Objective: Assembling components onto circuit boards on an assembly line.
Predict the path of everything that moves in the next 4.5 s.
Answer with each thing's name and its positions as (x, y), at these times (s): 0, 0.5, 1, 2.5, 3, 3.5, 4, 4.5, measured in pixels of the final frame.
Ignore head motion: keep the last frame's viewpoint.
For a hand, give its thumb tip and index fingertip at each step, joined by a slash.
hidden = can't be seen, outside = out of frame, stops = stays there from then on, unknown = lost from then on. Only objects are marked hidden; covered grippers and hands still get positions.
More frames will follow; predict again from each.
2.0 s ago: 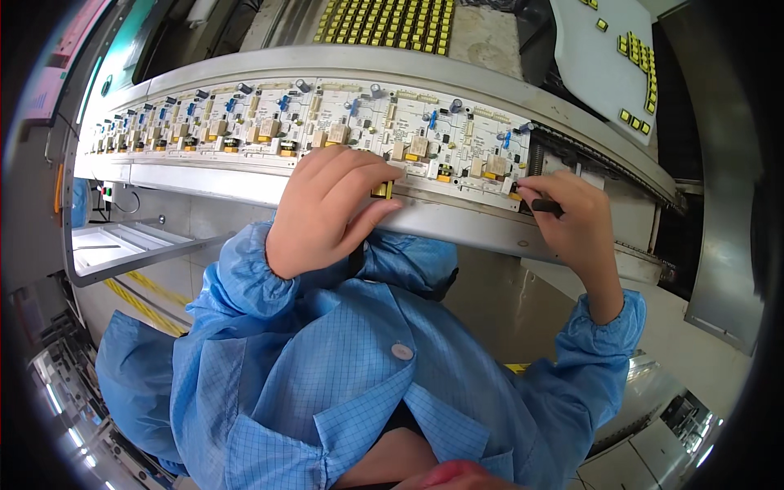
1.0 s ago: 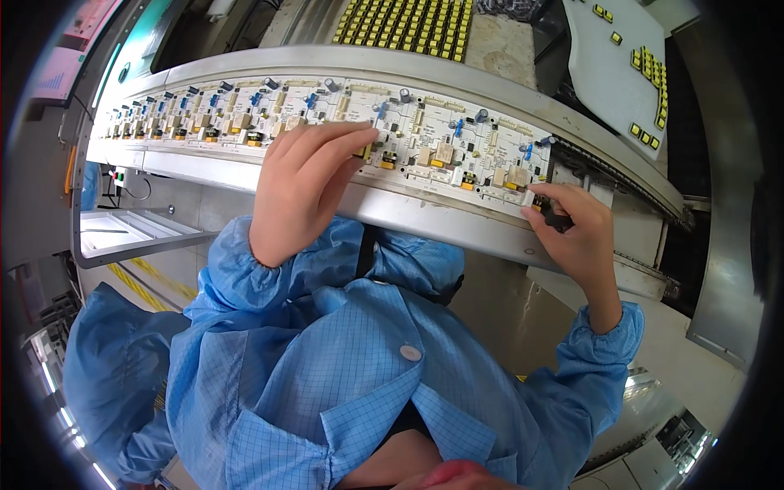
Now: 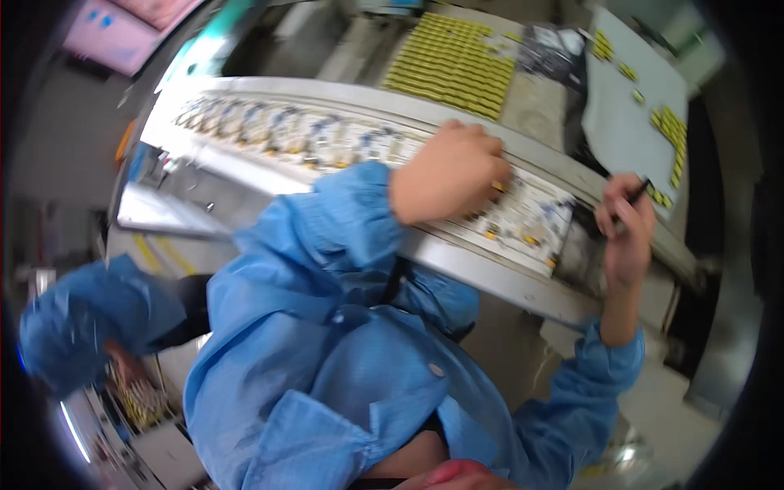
black pen-like tool: (635, 196) (647, 205) (663, 192) (630, 218) (627, 227) (624, 230) stops
yellow transformer: (499, 186) (517, 196) stops
small white block component: hidden (649, 205) (651, 192) (625, 212) (620, 214) stops
left hand: (489, 197)/(499, 183) (477, 172)/(489, 144) (457, 96)/(459, 84) (464, 308)/(478, 303) (486, 322)/(502, 320) (484, 314)/(501, 313) (476, 306)/(494, 305) (473, 304)/(490, 304)
right hand: (619, 202)/(615, 186) (640, 208)/(663, 187) (661, 181)/(651, 184) (636, 195)/(619, 206) (629, 197)/(611, 207) (627, 194)/(605, 205) stops

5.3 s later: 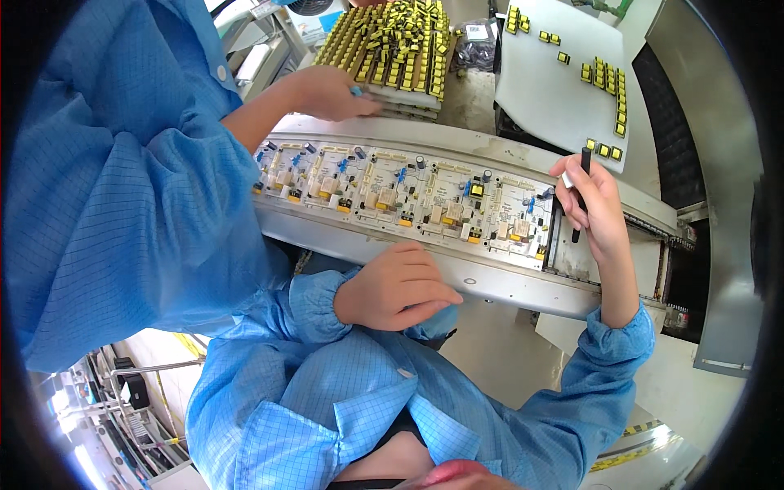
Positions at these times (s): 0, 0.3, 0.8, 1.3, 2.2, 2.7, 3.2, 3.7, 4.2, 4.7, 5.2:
black pen-like tool: (581, 194) (578, 192) (580, 191) (596, 185) (618, 196) (654, 219) (682, 220) (652, 181) (569, 188) (427, 218) (426, 221)
small white block component: (568, 179) (564, 179) (571, 180) (578, 181) (607, 185) (642, 221) (672, 221) (631, 185) (533, 207) (413, 223) (418, 228)
left hand: (442, 304)/(454, 299) (438, 303)/(451, 299) (417, 295)/(431, 288) (514, 310)/(554, 291) (524, 296)/(546, 269) (533, 300)/(544, 271) (571, 308)/(562, 274) (583, 296)/(569, 273) (556, 307)/(554, 295) (558, 337)/(549, 327) (550, 337)/(546, 329)
right hand: (571, 157)/(551, 172) (566, 157)/(547, 173) (562, 174)/(557, 190) (578, 173)/(562, 167) (607, 186)/(594, 177) (649, 217)/(635, 214) (675, 222)/(663, 206) (631, 184)/(616, 167) (532, 217)/(519, 185) (420, 230)/(401, 207) (421, 229)/(411, 212)

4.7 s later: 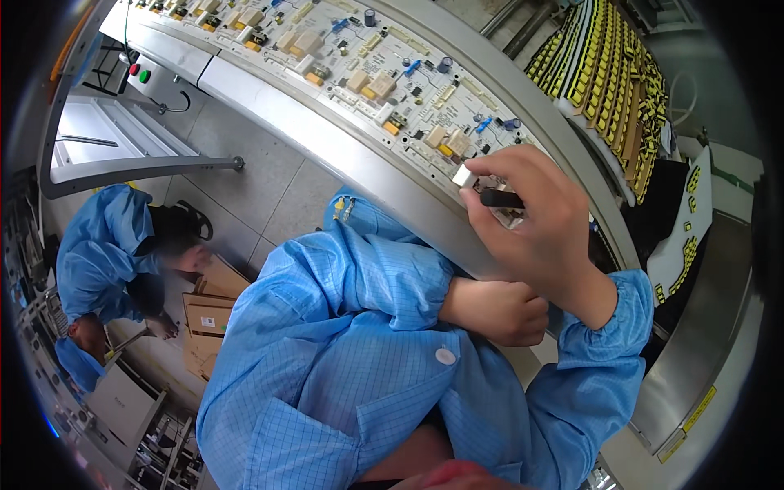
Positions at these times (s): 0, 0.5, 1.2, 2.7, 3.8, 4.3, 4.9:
black pen-like tool: (501, 198) (488, 192) (669, 249) (669, 294) (610, 172) hidden hidden
small white block component: (464, 178) (462, 180) (536, 244) stops
white foam sheet with yellow transformers: (684, 230) (684, 230) (684, 230) (689, 230) (607, 69) (604, 69) (595, 57)
left hand: (525, 331)/(523, 320) (519, 328)/(520, 321) (461, 349)/(495, 350) (689, 217)/(691, 206) (576, 59)/(550, 39) (572, 66)/(554, 19) (561, 249)/(600, 220)
right hand: (481, 201)/(481, 170) (476, 194)/(478, 172) (652, 229)/(665, 218) (680, 269)/(682, 263) (620, 148)/(613, 138) (611, 126)/(611, 119) (611, 122)/(608, 118)

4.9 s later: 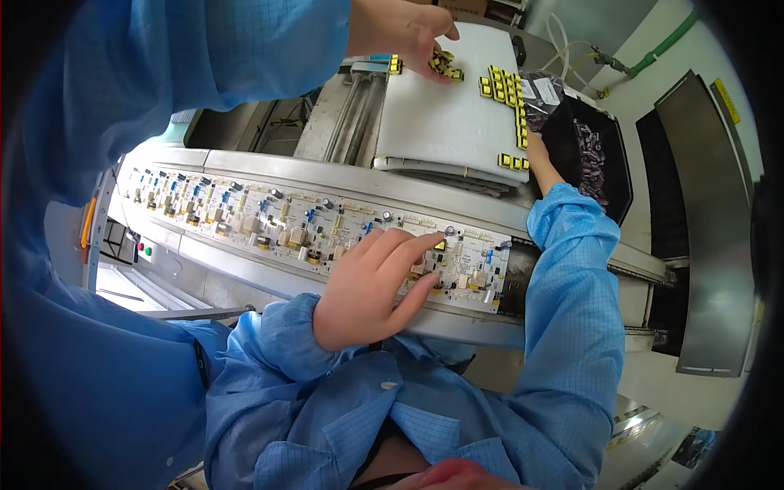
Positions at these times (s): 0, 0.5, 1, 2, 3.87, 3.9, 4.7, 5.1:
black pen-like tool: hidden (556, 84) (463, 115) (416, 111) (535, 273) (535, 273) (502, 274) (526, 242)
left hand: (426, 276)/(437, 235) (393, 273)/(397, 238) (300, 143)/(305, 125) (304, 142)/(309, 130) (262, 248)/(252, 232) (238, 241)/(224, 223) (160, 236)/(143, 227) (171, 224)/(155, 211)
right hand: (517, 132)/(516, 130) (538, 81)/(548, 81) (452, 123)/(454, 99) (426, 121)/(404, 90) (528, 280)/(524, 282) (527, 280)/(523, 281) (497, 280)/(496, 280) (521, 241)/(520, 227)

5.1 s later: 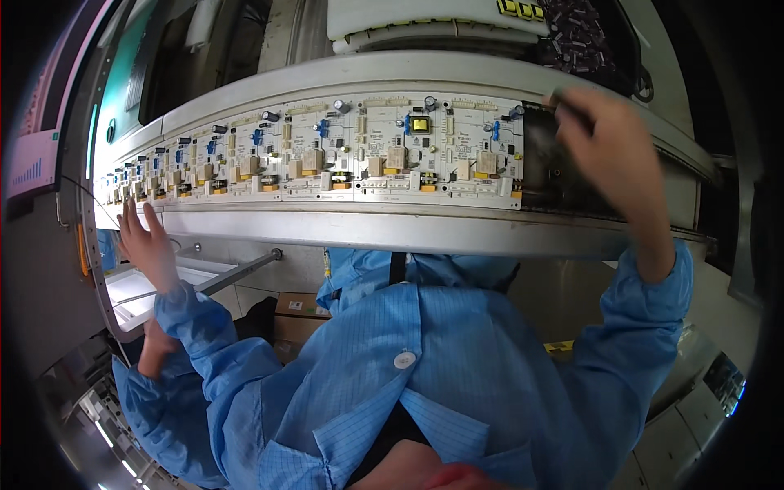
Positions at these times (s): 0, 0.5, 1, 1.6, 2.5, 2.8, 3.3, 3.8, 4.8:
black pen-like tool: (573, 113) (599, 20) (554, 187) (591, 12) (607, 29) hidden hidden hidden (607, 150)
yellow transformer: hidden hidden hidden hidden hidden hidden (542, 140) (580, 144) (580, 144)
left hand: (149, 206)/(132, 200) (371, 212)/(387, 185) (430, 208)/(462, 176) (436, 18)/outside outside (529, 131)/(545, 119) (519, 139)/(533, 125) outside (416, 84)/(414, 62)
right hand: (566, 111)/(560, 92) (576, 28)/(588, 11) (551, 163)/(538, 139) outside (593, 39)/(604, 34) (572, 36)/(579, 33) (565, 42)/(571, 35) (588, 25)/(592, 22) (576, 166)/(577, 154)

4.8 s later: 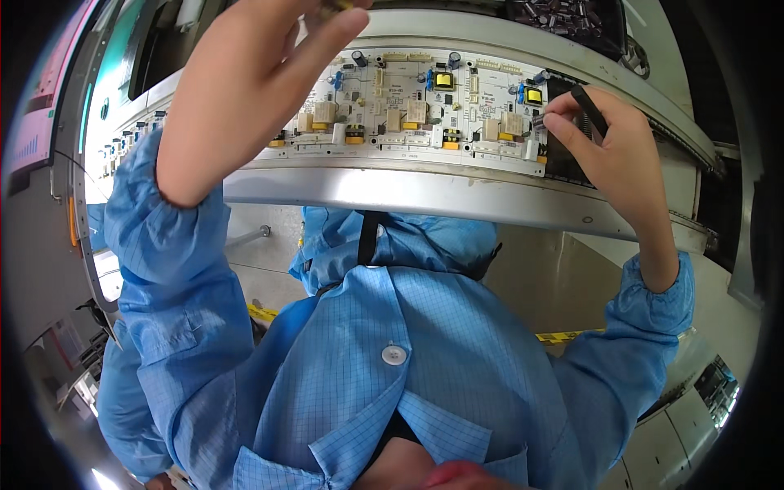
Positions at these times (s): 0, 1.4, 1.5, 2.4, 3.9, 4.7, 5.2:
black pen-like tool: (589, 111) outside outside outside (531, 134) (601, 85) (636, 55)
yellow transformer: (339, 6) (367, 76) (373, 82) (425, 78) stops
dark cylindrical capacitor: hidden hidden hidden hidden (392, 102) (408, 104) (418, 106)
left hand: (356, 29)/(360, 12) (355, 90)/(365, 65) (361, 94)/(371, 69) outside (374, 105)/(386, 92) (398, 114)/(406, 96) (404, 109)/(410, 94)
right hand: (554, 128)/(556, 116) (563, 9)/(572, 7) (557, 8)/(565, 4) (563, 1)/outside (536, 138)/(513, 113) (573, 78)/(566, 56) (601, 42)/(593, 31)

